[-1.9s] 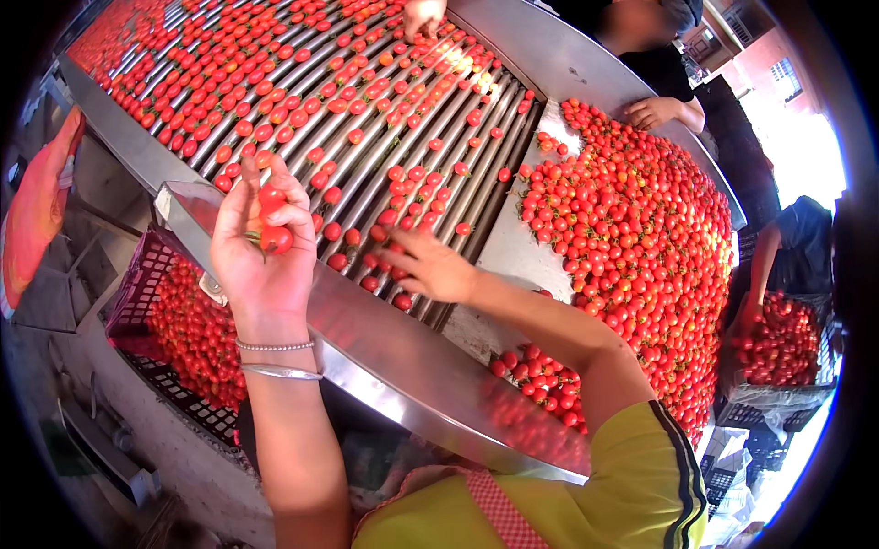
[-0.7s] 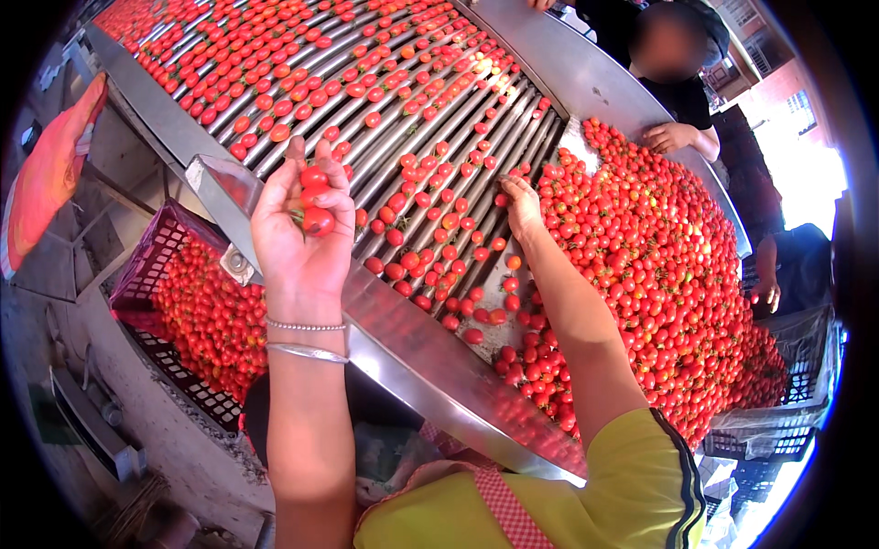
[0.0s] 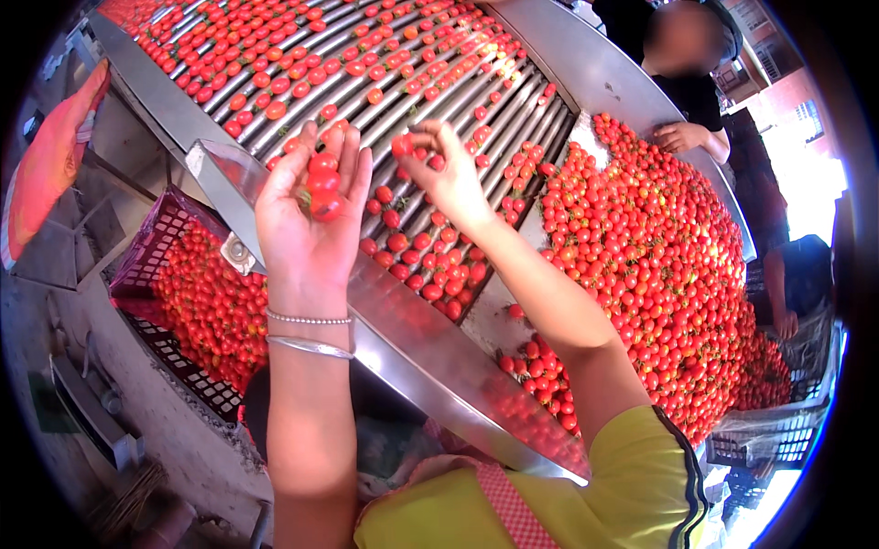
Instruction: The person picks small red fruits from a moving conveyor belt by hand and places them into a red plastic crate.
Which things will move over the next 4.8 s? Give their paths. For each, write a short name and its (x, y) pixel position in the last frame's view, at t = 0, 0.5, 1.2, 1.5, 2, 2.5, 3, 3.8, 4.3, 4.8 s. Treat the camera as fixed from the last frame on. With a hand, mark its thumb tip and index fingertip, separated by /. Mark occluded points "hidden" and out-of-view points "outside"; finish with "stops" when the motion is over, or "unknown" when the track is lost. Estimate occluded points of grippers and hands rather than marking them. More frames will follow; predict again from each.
handful of red cherry tomatoes: (323, 188) (336, 192) (299, 223) (179, 277) (179, 306) hidden hidden hidden hidden hidden
red cherry tomato: (402, 145) (344, 155) (302, 183) (167, 258) hidden hidden hidden hidden hidden hidden
pair of red cherry tomatoes: hidden hidden hidden hidden hidden hidden hidden hidden (442, 102) (419, 156)
left hand: (298, 151)/(313, 126) (305, 149)/(325, 129) (261, 182)/(269, 150) (150, 264)/(154, 249) (150, 315)/(148, 285) (191, 260)/(206, 206) (277, 228)/(300, 182) (291, 254)/(308, 214) (303, 253)/(317, 214) (319, 246)/(332, 209)
right hand: (403, 164)/(409, 139) (498, 172)/(509, 158) (566, 176)/(556, 167) (567, 180)/(554, 171) (568, 184)/(557, 175) (569, 187)/(559, 180) (569, 190)/(559, 184) (405, 84)/(401, 70) (434, 86)/(424, 82) (425, 115)/(425, 120)

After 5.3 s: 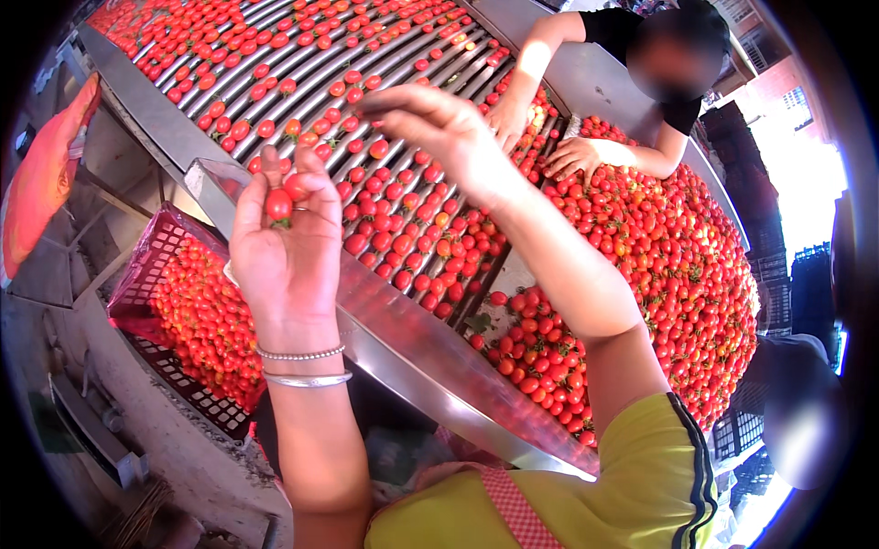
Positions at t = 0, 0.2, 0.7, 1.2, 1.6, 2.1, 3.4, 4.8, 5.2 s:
pair of red cherry tomatoes: (286, 196) (291, 193) (297, 194) (299, 196) (309, 197) (322, 198) (333, 195) (301, 213) (151, 285)
green leaf: (478, 323) (478, 323) hidden hidden hidden (470, 247) (360, 226) (337, 222) (154, 267)
yellow-orange cherry tomato: hidden hidden hidden hidden hidden hidden hidden (342, 187) (153, 247)
left hand: (251, 180)/(264, 151) (263, 174)/(276, 146) (273, 175)/(282, 144) (274, 179)/(284, 146) (284, 177)/(296, 147) (298, 173)/(315, 144) (314, 175)/(337, 157) (280, 180)/(304, 149) (139, 264)/(150, 218)
right hand: (384, 123)/(367, 110) (471, 173)/(470, 166) (476, 246)/(479, 210) (499, 287)/(492, 265) (487, 299)/(482, 291) (473, 253)/(467, 240) (452, 274)/(448, 256) (381, 187)/(373, 143) (385, 254)/(370, 211)

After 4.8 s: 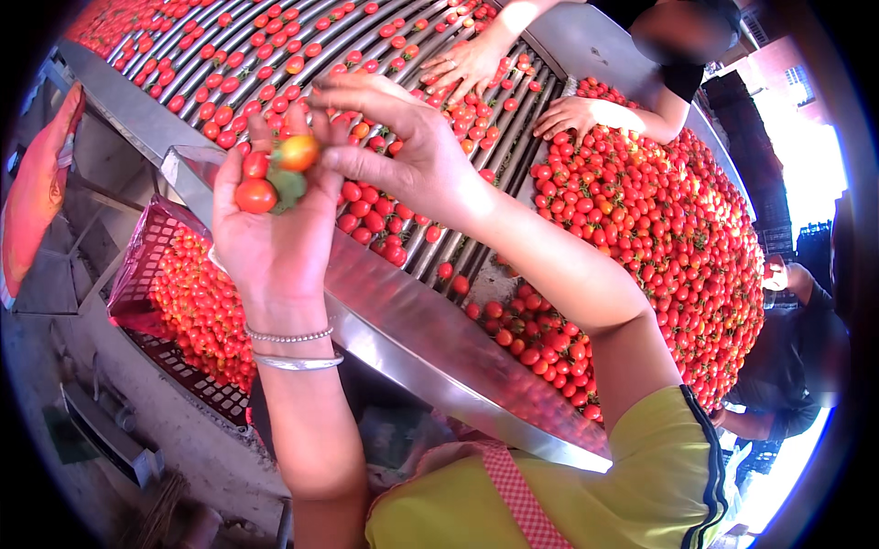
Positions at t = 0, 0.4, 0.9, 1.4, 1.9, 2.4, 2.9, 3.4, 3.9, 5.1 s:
pair of red cherry tomatoes: (255, 184) (127, 276) (134, 293) hidden hidden hidden hidden hidden hidden hidden
green leaf: (286, 188) (121, 256) (205, 291) (292, 319) (292, 319) (292, 319) (292, 319) (292, 319) (292, 319) hidden
yellow-orange cherry tomato: (297, 152) (126, 238) hidden hidden hidden hidden hidden hidden hidden hidden
left hand: (232, 152)/(253, 116) (114, 256)/(122, 209) (114, 305)/(115, 268) (123, 255)/(129, 212) (150, 215)/(156, 181) (162, 213)/(165, 183) (173, 211)/(172, 185) (161, 247)/(158, 224) (111, 300)/(108, 268) (201, 212)/(206, 185)
right hand: (336, 147)/(325, 100) (363, 223)/(344, 179) (459, 249)/(450, 233) (414, 246)/(410, 234) (385, 244)/(374, 227) (430, 140)/(426, 120) (360, 145)/(361, 123) (300, 94)/(285, 100) (252, 156)/(254, 111) (464, 120)/(485, 105)

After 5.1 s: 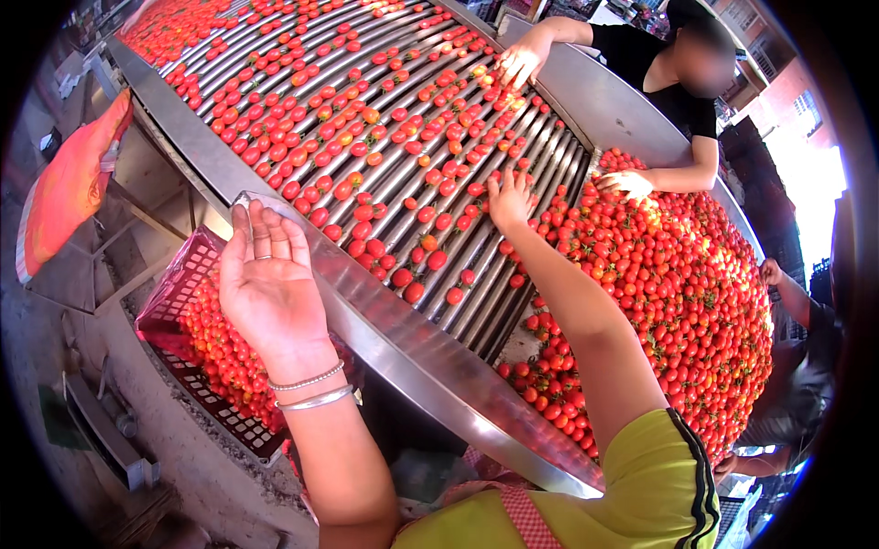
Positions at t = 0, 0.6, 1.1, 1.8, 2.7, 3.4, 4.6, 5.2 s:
left hand: (233, 236)/(241, 211) (246, 245)/(254, 216) (265, 255)/(268, 226) (284, 271)/(276, 244) (322, 255)/(319, 226) (331, 260)/(328, 231) (416, 253)/(428, 237) (417, 253)/(428, 240)
right hand: (489, 181)/(509, 167) (430, 313)/(414, 280) (489, 150)/(484, 123) (400, 152)/(400, 136) (573, 359)/(575, 333) (516, 259)/(513, 245) (504, 328)/(498, 322) (519, 321)/(514, 308)

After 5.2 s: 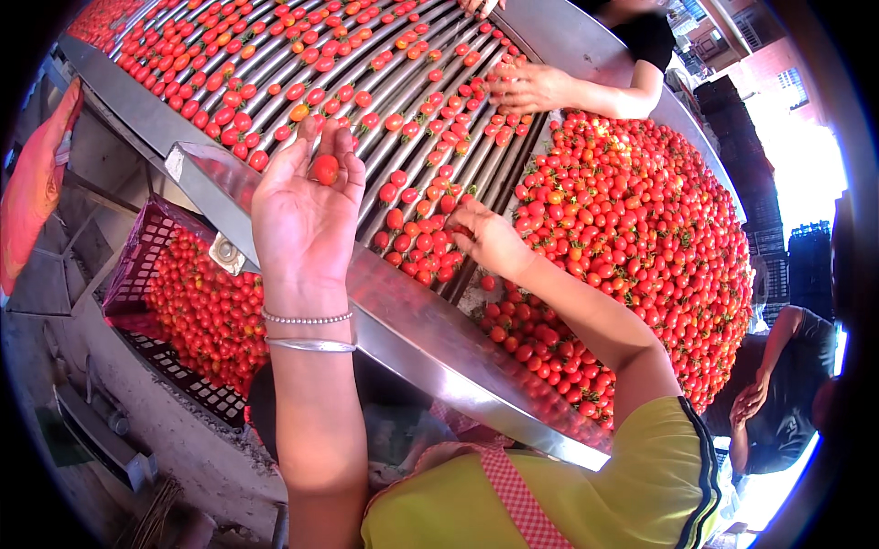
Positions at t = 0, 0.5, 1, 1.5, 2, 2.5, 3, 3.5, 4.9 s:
handful of red cherry tomatoes: (325, 169) (338, 167) (315, 179) (314, 178) (317, 178) (334, 177) (325, 178) (316, 175) (333, 185)
red cherry tomato: hidden hidden hidden hidden hidden (361, 131) (314, 160) (307, 159) (324, 170)
left hand: (296, 140)/(311, 125) (304, 140)/(320, 123) (288, 145)/(312, 121) (285, 146)/(305, 122) (289, 143)/(310, 121) (296, 145)/(323, 118) (287, 145)/(306, 115) (278, 145)/(297, 117) (299, 156)/(317, 131)
right hand: (457, 245)/(450, 229) (453, 223)/(450, 210) (416, 152)/(407, 121) (432, 229)/(425, 192) (433, 200)/(441, 184) (380, 144)/(369, 105) (423, 249)/(409, 221) (399, 145)/(412, 106) (479, 217)/(472, 198)

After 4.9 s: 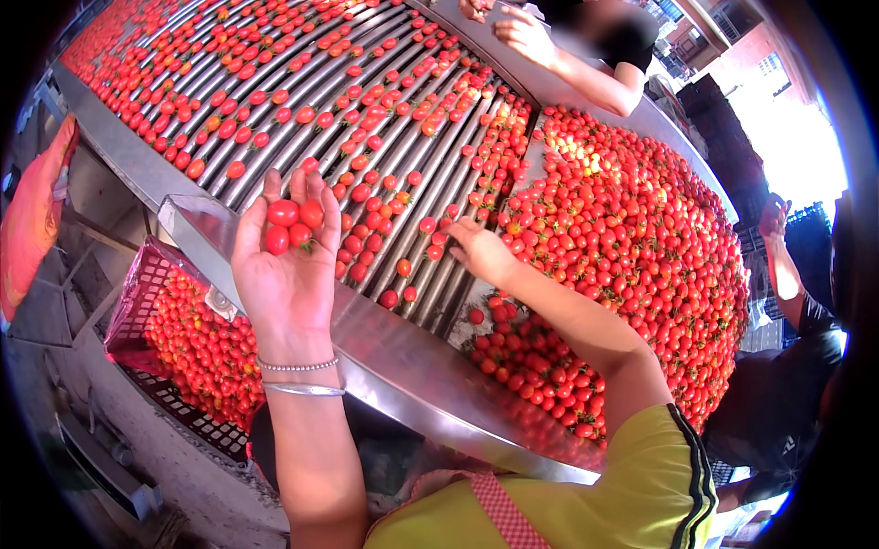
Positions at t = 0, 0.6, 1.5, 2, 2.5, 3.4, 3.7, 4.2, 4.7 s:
handful of red cherry tomatoes: (293, 228) (292, 244) (315, 247) (341, 249) (335, 249) stops
red cherry tomato: (283, 213) (295, 217) (313, 222) (327, 243) hidden hidden hidden hidden hidden
orange-red oval cherry tomato: hidden hidden hidden (437, 173) (335, 220) stops
left hand: (258, 201)/(275, 175) (262, 211)/(289, 184) (285, 216)/(297, 188) (312, 207)/(337, 188) (300, 200)/(326, 182) (299, 212)/(318, 185) stops
right hand: (455, 249)/(448, 230) (319, 264)/(307, 215) (523, 239)/(525, 222) (445, 181)/(433, 178) (443, 247)/(430, 218) (528, 195)/(526, 186) (492, 229)/(494, 206) (464, 312)/(452, 296) (505, 240)/(502, 231)

